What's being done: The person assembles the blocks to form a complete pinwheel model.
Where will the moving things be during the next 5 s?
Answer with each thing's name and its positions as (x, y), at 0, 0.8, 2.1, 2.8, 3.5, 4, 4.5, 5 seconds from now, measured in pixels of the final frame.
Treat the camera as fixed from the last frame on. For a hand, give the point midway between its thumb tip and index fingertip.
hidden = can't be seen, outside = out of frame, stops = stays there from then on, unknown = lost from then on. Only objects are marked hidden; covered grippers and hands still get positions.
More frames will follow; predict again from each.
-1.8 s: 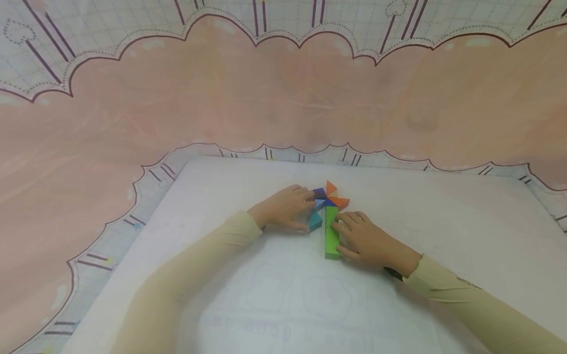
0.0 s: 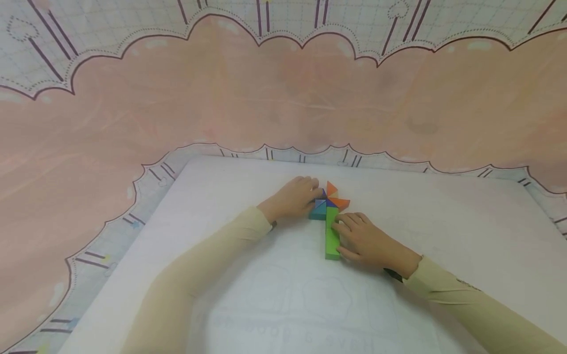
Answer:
teal triangular block: (317, 213) (317, 213) (320, 213) (310, 220) (313, 221) (315, 222) (311, 228) (315, 225)
left hand: (313, 202) (313, 204) (313, 212) (307, 219) (307, 219) (310, 222) (304, 224) (309, 220)

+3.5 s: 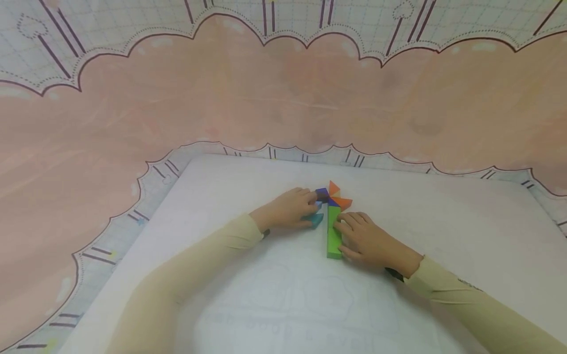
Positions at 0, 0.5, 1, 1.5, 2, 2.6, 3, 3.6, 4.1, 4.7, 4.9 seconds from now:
teal triangular block: (315, 220) (317, 221) (313, 227) (317, 224) (319, 221) (319, 221) (319, 221) (322, 221) (323, 215) (324, 211) (323, 208)
light blue triangular block: (319, 206) (319, 205) (318, 207) (323, 207) (322, 205) (317, 207) (302, 210) hidden hidden hidden hidden
left hand: (309, 218) (312, 221) (306, 223) (311, 219) (315, 203) (311, 207) (299, 208) (315, 216) (317, 210) (318, 205) (312, 204)

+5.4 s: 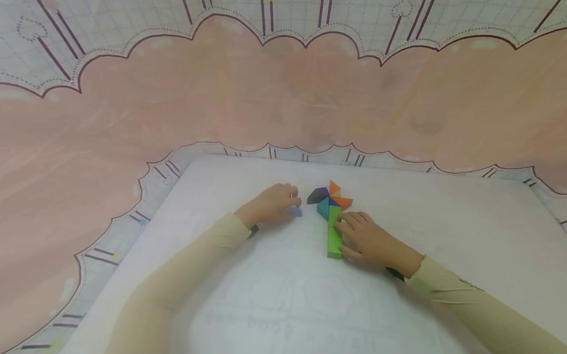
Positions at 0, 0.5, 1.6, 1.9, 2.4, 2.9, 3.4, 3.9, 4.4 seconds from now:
light blue triangular block: (296, 211) (294, 211) hidden hidden (288, 204) (292, 209) (288, 206) (297, 207) (310, 206)
left hand: (291, 210) (287, 205) (290, 207) (285, 204) (284, 203) (287, 205) (285, 204) (293, 207) (303, 206)

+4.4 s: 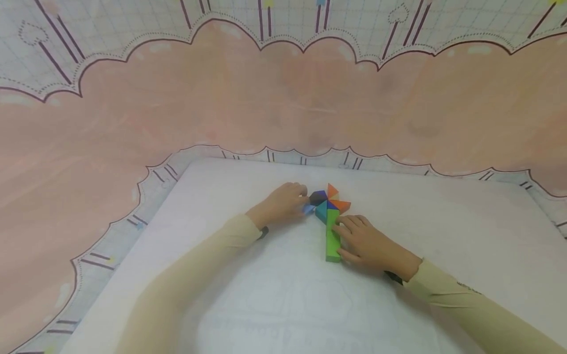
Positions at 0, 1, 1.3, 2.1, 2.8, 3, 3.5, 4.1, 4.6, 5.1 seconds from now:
light blue triangular block: (308, 209) (312, 205) (316, 203) stops
left hand: (301, 209) (304, 204) (308, 204) (308, 205) (300, 198) (302, 197) (306, 196) (310, 195) (306, 197) (309, 199)

